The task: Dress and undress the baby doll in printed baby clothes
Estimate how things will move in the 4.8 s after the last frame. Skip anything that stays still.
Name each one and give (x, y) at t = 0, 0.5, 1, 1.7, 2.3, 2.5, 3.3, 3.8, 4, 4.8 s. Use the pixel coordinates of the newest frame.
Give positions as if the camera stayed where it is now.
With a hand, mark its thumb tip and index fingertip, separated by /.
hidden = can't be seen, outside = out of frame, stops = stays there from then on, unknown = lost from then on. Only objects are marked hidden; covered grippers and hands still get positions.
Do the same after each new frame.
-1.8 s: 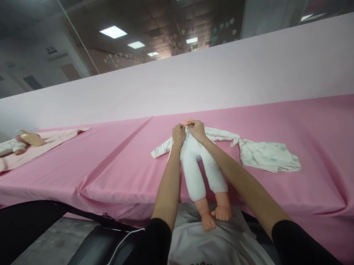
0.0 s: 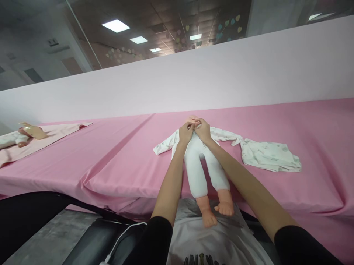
baby doll with white body: (201, 152) (201, 152) (201, 152) (201, 152) (200, 148) (200, 146) (199, 145) (201, 150) stops
green-printed baby garment: (270, 156) (270, 156) (270, 156) (270, 156) (270, 156) (270, 156) (268, 158) (213, 124) (197, 131) (207, 111)
left hand: (193, 124)/(195, 126) (192, 126)/(194, 126) (191, 126)/(193, 127) (191, 126)/(195, 124) (199, 137)/(194, 128) unknown
right hand: (195, 126)/(194, 122) (195, 127)/(194, 126) (196, 128)/(198, 127) (193, 128)/(194, 123) (212, 133)/(209, 130) (212, 131)/(211, 128) (252, 152)/(258, 150) (208, 117)/(207, 108) (184, 123)/(184, 111) (216, 79)/(211, 85)

